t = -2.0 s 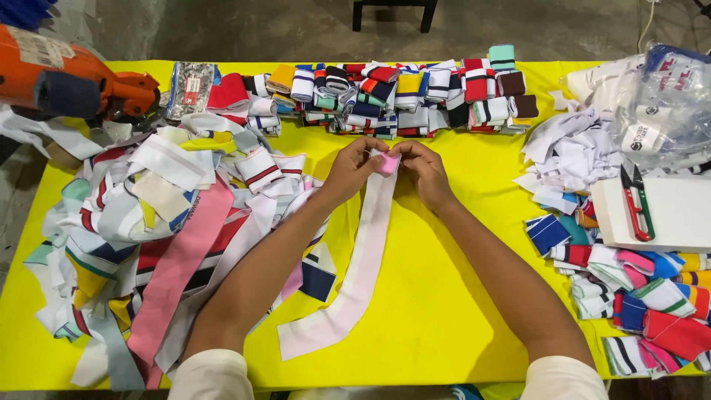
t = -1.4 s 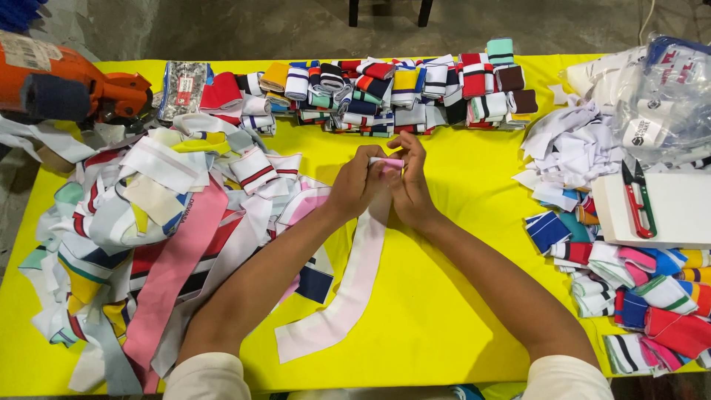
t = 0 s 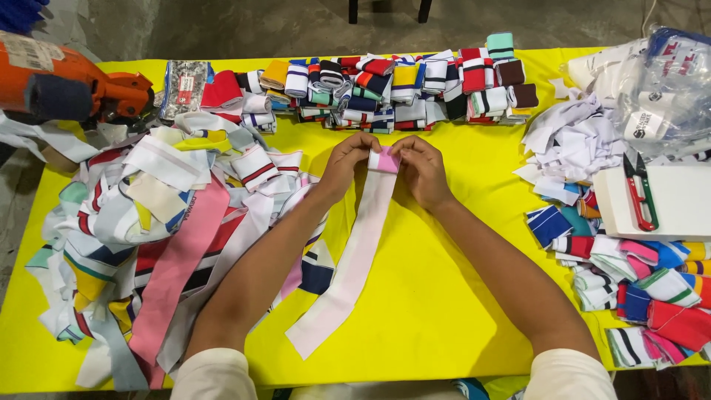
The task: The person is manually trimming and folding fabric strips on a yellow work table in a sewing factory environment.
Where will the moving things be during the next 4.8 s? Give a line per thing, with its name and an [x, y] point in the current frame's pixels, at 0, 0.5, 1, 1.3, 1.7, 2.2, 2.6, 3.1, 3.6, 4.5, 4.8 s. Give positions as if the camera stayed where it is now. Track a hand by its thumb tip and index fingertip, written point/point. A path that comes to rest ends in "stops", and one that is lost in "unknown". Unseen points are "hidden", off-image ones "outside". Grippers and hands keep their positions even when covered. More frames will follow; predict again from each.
pink and white fabric strip: [362, 247] [359, 250] [359, 246] [360, 240] [360, 236] [358, 234] [356, 235] [355, 235] [360, 229] [366, 220] [366, 218]
left hand: [364, 152]/[380, 149] [381, 155]/[385, 149] [378, 157]/[378, 146] [377, 146]/[374, 137] [382, 155]/[380, 140] [376, 151]/[374, 135] [365, 145]/[382, 138] [376, 152]/[383, 149] [372, 146]/[374, 140] [361, 157]/[381, 149] [376, 150]/[383, 145]
right hand: [402, 152]/[392, 151] [380, 164]/[389, 134] [385, 156]/[387, 136] [387, 158]/[384, 150] [393, 153]/[390, 144] [389, 154]/[387, 139] [392, 156]/[385, 148] [390, 156]/[401, 122] [385, 160]/[383, 135] [404, 148]/[393, 142] [393, 153]/[391, 139]

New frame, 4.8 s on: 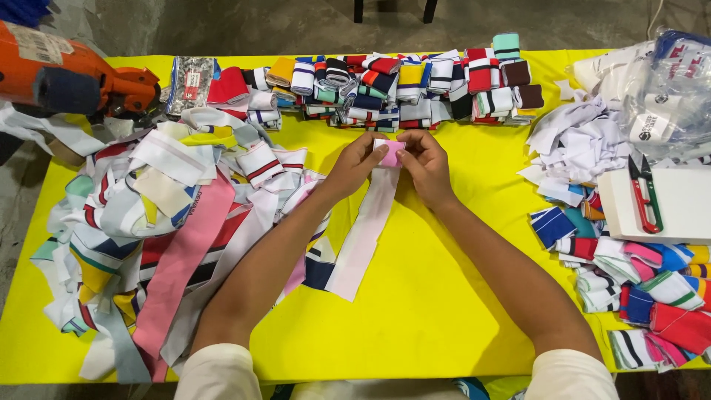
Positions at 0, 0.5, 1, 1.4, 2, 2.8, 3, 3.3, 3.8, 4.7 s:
pink and white fabric strip: [371, 216] [370, 217] [371, 209] [378, 207] [371, 202] [365, 202] [361, 221] [370, 207] stops
left hand: [382, 148]/[389, 144] [386, 152]/[389, 143] [387, 143]/[385, 130] outside/[474, 338] [242, 300]/[288, 267] [326, 380]/[421, 331] [359, 379]/[467, 332] [385, 151]/[386, 119] [378, 152]/[377, 153] [374, 151]/[383, 139]
right hand: [398, 152]/[397, 137] [387, 159]/[398, 120] [396, 153]/[396, 146] [397, 154]/[398, 151] [388, 149]/[390, 146] [386, 148]/[389, 144] [379, 165]/[380, 162] [392, 148]/[390, 144] [390, 155]/[389, 146] [388, 158]/[387, 155]

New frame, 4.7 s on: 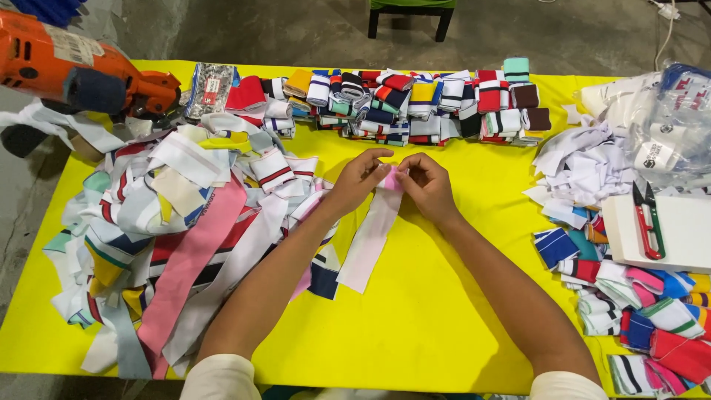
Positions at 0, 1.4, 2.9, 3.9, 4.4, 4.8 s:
pink and white fabric strip: [377, 223] [384, 207] [385, 196] [384, 188] stops

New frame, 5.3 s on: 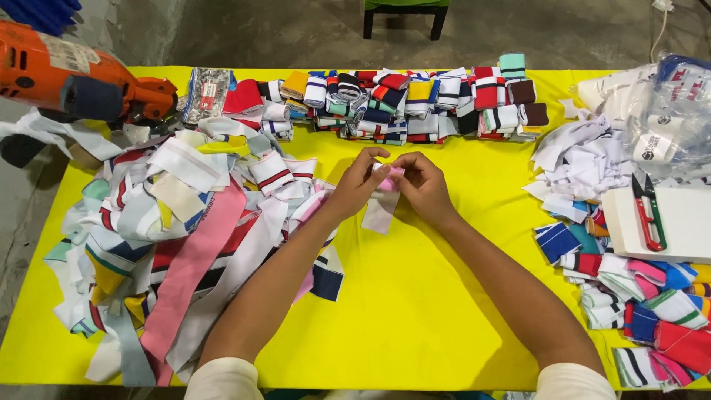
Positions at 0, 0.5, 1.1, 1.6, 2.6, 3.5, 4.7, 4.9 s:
pink and white fabric strip: [384, 191] [391, 175] [393, 172] [399, 169] [384, 172] [393, 168] [387, 166] [386, 166]
left hand: [384, 165]/[389, 156] [388, 174]/[393, 168] [379, 173]/[387, 158] [400, 177]/[385, 135] [379, 165]/[380, 156] [370, 164]/[384, 155] [385, 169]/[386, 160] [383, 167]/[384, 159]
right hand: [392, 174]/[392, 166] [393, 176]/[400, 144] [400, 169]/[401, 159] [403, 167]/[409, 161] [390, 175]/[393, 145] [407, 169]/[398, 155] [393, 171]/[391, 163] [392, 171]/[391, 164]

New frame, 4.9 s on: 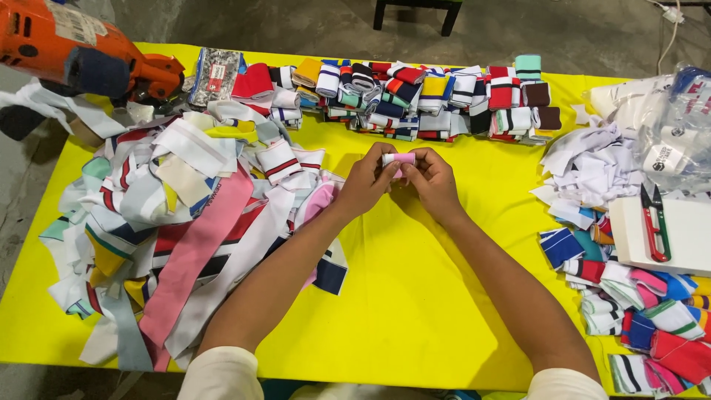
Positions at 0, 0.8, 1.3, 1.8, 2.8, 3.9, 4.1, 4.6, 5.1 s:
pink and white fabric strip: [399, 161] [401, 166] [403, 165] [402, 165] [400, 167] [331, 111] [275, 79] [279, 97] [284, 99]
folded red fabric bundle: [252, 82] [262, 76] [248, 73] [207, 20] [245, 88] [252, 95] stops
left hand: [397, 162]/[398, 154] [275, 99]/[263, 65] [252, 66]/[247, 74] [208, 22]/[197, 8] [255, 74]/[234, 88] [223, 72]/[226, 76] [212, 69]/[217, 71] [278, 100]/[278, 96] [253, 167]/[244, 150]
right hand: [405, 167]/[404, 159] [405, 163]/[407, 159] [406, 163]/[407, 158] [406, 164]/[407, 159] [404, 166]/[406, 159] [339, 105]/[339, 107] [285, 74]/[291, 77] [331, 95]/[343, 88] [312, 210]/[306, 185]

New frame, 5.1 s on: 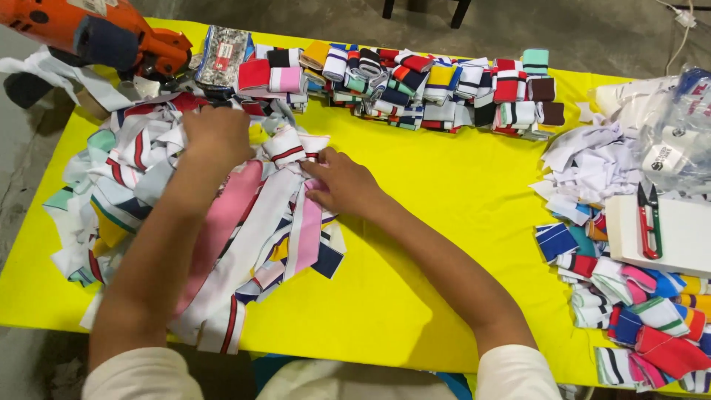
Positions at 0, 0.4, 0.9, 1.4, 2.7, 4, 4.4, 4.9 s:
white fabric strip with red stripe: [286, 149] [279, 152] [369, 146] [386, 79] [459, 163] [371, 229] [371, 231] [376, 226]
left hand: [249, 149]/[240, 132] [226, 160]/[222, 142] [369, 177]/[367, 157] [317, 66]/[314, 65] [369, 233]/[370, 239] [399, 172]/[393, 170] [400, 165]/[394, 167] [407, 160]/[400, 157]
right hand: [307, 194]/[302, 169] [294, 166]/[286, 149] [394, 111]/[375, 106] [496, 113]/[485, 112] [573, 91]/[566, 84] [409, 168]/[395, 168] [405, 174]/[394, 176] [417, 150]/[412, 154]

